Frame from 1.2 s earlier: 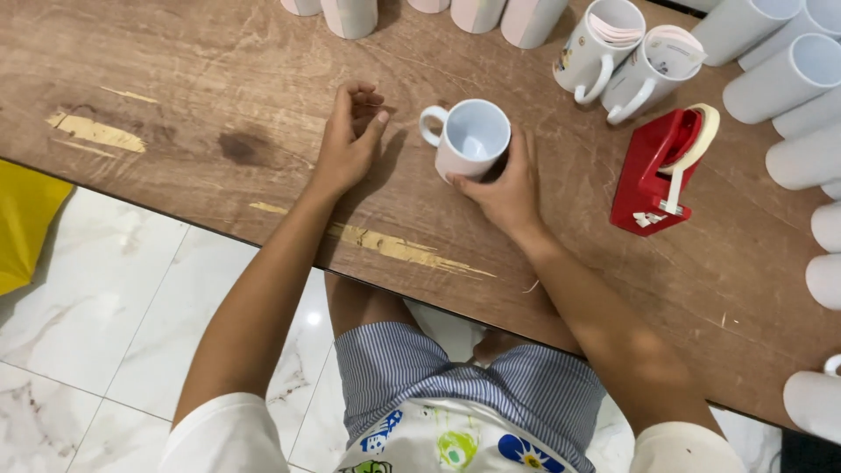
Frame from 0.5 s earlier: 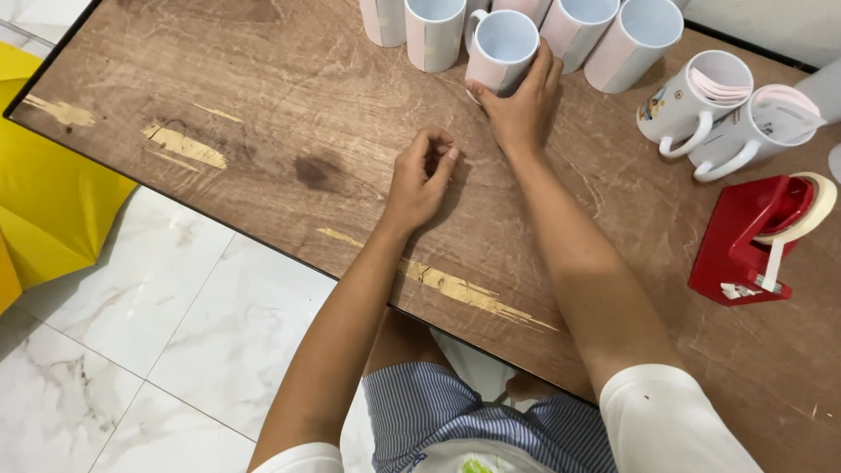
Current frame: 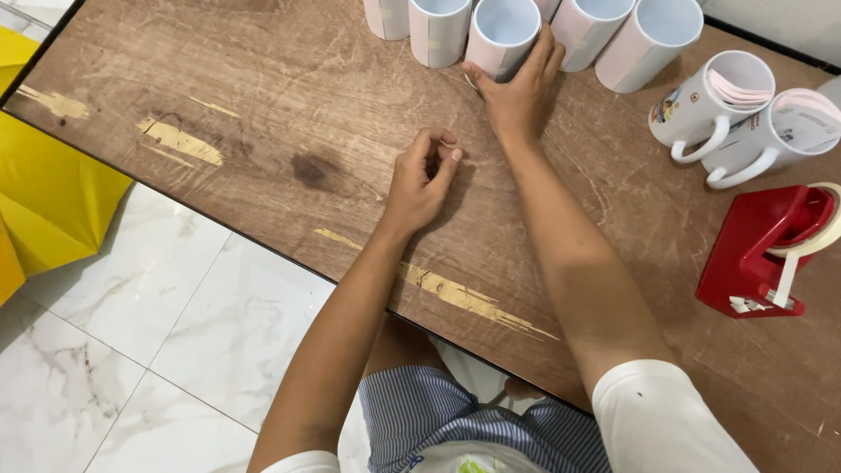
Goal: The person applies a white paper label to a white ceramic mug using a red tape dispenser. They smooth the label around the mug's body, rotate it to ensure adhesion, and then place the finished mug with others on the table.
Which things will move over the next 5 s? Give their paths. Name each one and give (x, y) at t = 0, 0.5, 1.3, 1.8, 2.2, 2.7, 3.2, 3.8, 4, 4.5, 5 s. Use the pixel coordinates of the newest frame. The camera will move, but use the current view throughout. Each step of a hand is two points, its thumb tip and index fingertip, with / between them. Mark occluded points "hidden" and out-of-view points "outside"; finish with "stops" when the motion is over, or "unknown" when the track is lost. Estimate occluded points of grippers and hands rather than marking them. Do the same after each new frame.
white ceramic mug: outside outside outside outside outside outside outside outside outside (660, 216) (645, 207)
left hand: (458, 152)/(455, 146) (459, 153)/(455, 147) (518, 217)/(526, 205) (836, 397)/outside outside outside outside outside outside (666, 204)/(646, 195) (654, 215)/(637, 209)
right hand: (460, 64)/(540, 23) (457, 66)/(540, 25) (519, 220)/(567, 160) (778, 384)/(836, 347) outside outside outside outside outside (629, 266)/(721, 197) (667, 226)/(723, 182)

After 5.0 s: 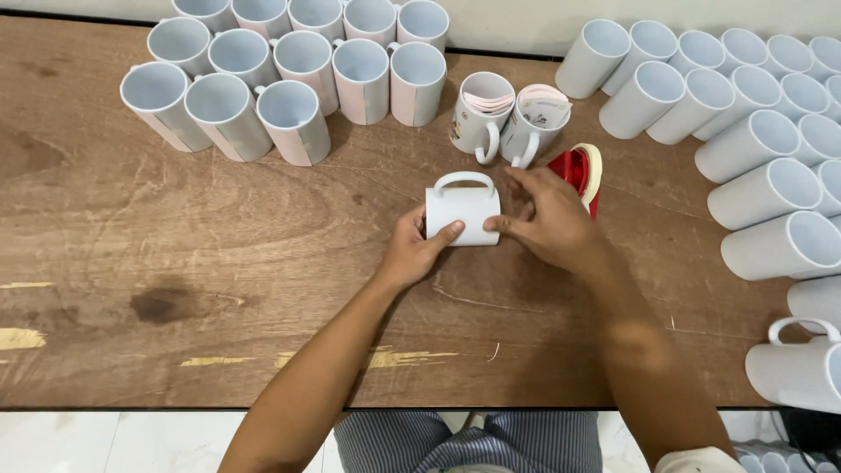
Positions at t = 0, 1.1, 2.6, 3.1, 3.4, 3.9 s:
white paper label: hidden (484, 92) (462, 211) (466, 221) stops
left hand: (466, 220)/(455, 220) (462, 224)/(459, 209) (454, 210)/(451, 193) (458, 222)/(456, 196) (450, 225)/(426, 215) (455, 248)/(448, 201)
right hand: (480, 225)/(508, 173) (498, 95)/(491, 77) (445, 267)/(451, 229) (470, 244)/(473, 198) stops

